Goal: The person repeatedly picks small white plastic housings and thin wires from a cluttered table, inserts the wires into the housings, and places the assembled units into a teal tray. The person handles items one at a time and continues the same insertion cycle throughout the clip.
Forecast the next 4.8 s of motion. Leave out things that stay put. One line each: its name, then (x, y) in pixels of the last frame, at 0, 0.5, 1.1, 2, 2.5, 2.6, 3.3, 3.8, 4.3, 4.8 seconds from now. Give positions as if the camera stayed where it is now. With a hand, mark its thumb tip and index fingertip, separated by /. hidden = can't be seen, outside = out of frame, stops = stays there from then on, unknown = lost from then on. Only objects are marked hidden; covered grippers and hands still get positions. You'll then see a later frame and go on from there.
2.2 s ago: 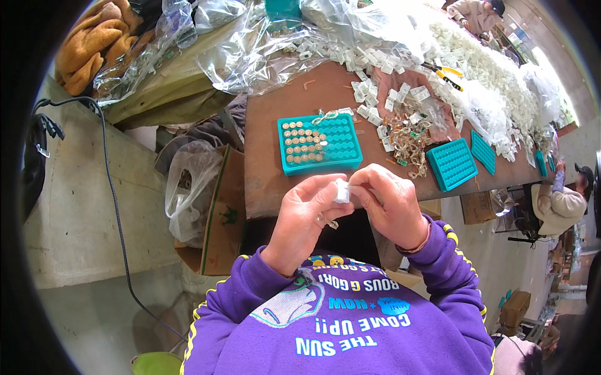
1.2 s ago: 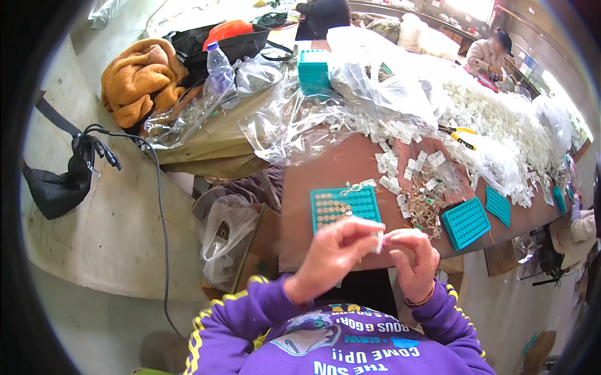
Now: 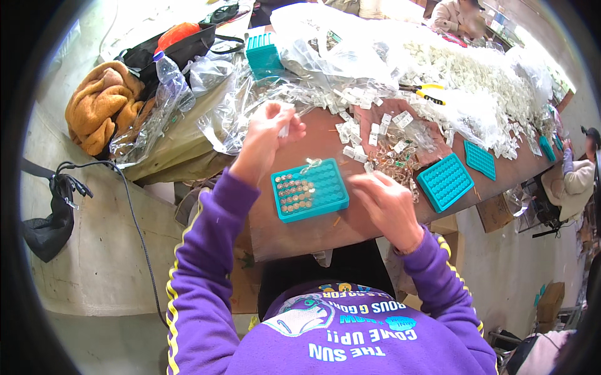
small white hinged plastic housing: (284, 128) (263, 226) hidden hidden hidden hidden hidden (310, 232) (308, 221) (316, 221)
coiled thin wire bundle: (310, 166) (321, 145) (351, 206) hidden hidden hidden hidden (331, 220) (339, 251) (336, 259)
left hand: (289, 109)/(290, 111) (258, 208)/(260, 202) (323, 199)/(322, 195) (334, 218)/(338, 216) (323, 229)/(328, 214) (321, 228)/(326, 213) (302, 224)/(303, 206) (303, 229)/(311, 207) (318, 235)/(306, 227) (325, 236)/(316, 230)
right hand: (359, 193)/(356, 184) (331, 148)/(328, 143) (367, 212)/(358, 203) (343, 238)/(340, 237) (338, 241)/(336, 241) (334, 240)/(333, 238) (319, 240)/(329, 233) (343, 223)/(335, 220) (334, 226)/(329, 227) (332, 235)/(331, 235)

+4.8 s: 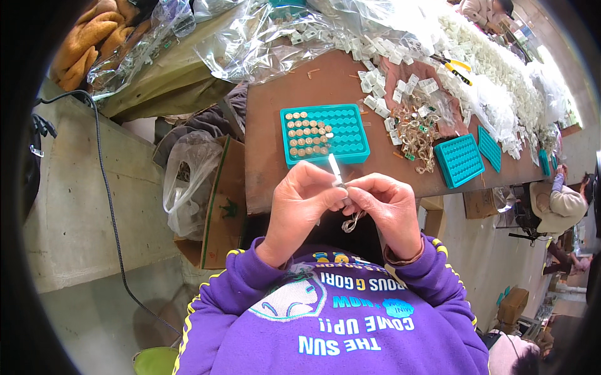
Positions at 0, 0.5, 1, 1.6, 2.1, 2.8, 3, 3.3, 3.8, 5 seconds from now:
small white hinged plastic housing: (336, 172) (343, 182) (332, 176) (324, 171) (324, 168) (287, 153) (291, 153) (293, 152) (299, 153) (325, 162)
coiled thin wire bundle: (351, 221) (358, 227) (352, 212) (344, 214) (336, 211) (317, 211) (311, 211) (303, 211) hidden (316, 209)
small button cell battery: (330, 135) (330, 135) (330, 135) (330, 135) (330, 135) (322, 129) (320, 127) (318, 125) (326, 126) (321, 169)
left hand: (340, 192)/(330, 184) (341, 196)/(334, 189) (331, 191)/(326, 184) (327, 186)/(318, 180) (321, 179)/(319, 172) (276, 161)/(279, 158) (281, 161)/(283, 157) (286, 161)/(285, 155) (287, 162)/(292, 158) (316, 173)/(317, 166)
right hand: (350, 192)/(347, 191) (352, 197)/(353, 200) (349, 199)/(350, 196) (344, 197)/(346, 193) (335, 197)/(336, 197) (335, 131)/(336, 122) (336, 129)/(335, 120) (327, 121)/(325, 120) (334, 123)/(331, 119) (335, 177)/(340, 176)

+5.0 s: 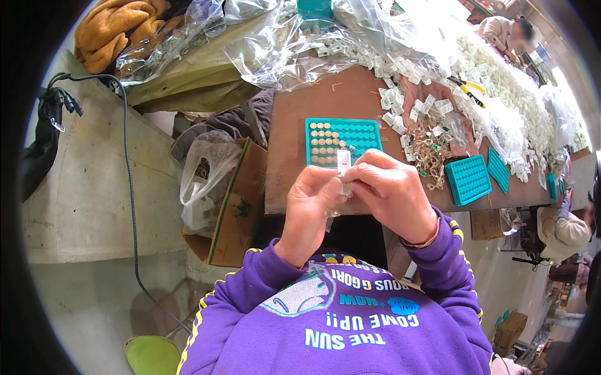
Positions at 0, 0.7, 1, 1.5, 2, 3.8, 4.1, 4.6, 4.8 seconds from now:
small white hinged plastic housing: (344, 171) (344, 170) (325, 170) (331, 169) (339, 175) (358, 192) (364, 190) (354, 188) (350, 189)
coiled thin wire bundle: (332, 214) (336, 221) (325, 217) (326, 216) (329, 218) (352, 225) (363, 223) (352, 215) (350, 214)
left hand: (335, 180)/(336, 174) (329, 177)/(338, 175) (311, 173)/(321, 169) (317, 174)/(324, 171) (329, 182)/(331, 179) (349, 191)/(357, 180) (353, 191)/(366, 185) (339, 186)/(349, 174) (337, 187)/(345, 174)
right hand: (352, 185)/(357, 184) (353, 197)/(343, 182) (365, 147)/(362, 133) (355, 150)/(356, 145) (349, 182)/(346, 175) (362, 199)/(363, 186) (368, 197)/(367, 187) (389, 143)/(386, 141) (387, 147)/(384, 143)

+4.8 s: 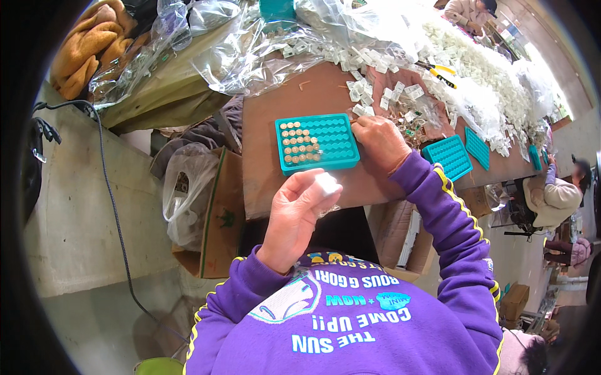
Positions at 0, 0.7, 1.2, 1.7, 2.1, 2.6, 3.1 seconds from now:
small white hinged plastic housing: (327, 184) (328, 183) (333, 186) (335, 187) (340, 190) stops
left hand: (313, 184)/(320, 170) (314, 181)/(323, 169) (319, 181)/(332, 172) (323, 183)/(336, 175) (328, 184)/(339, 176) stops
right hand: (361, 139)/(357, 135) (354, 168)/(352, 164) (347, 178)/(349, 176) (347, 182)/(350, 179) (347, 186)/(351, 182) (354, 186)/(358, 183) (351, 189)/(354, 188)

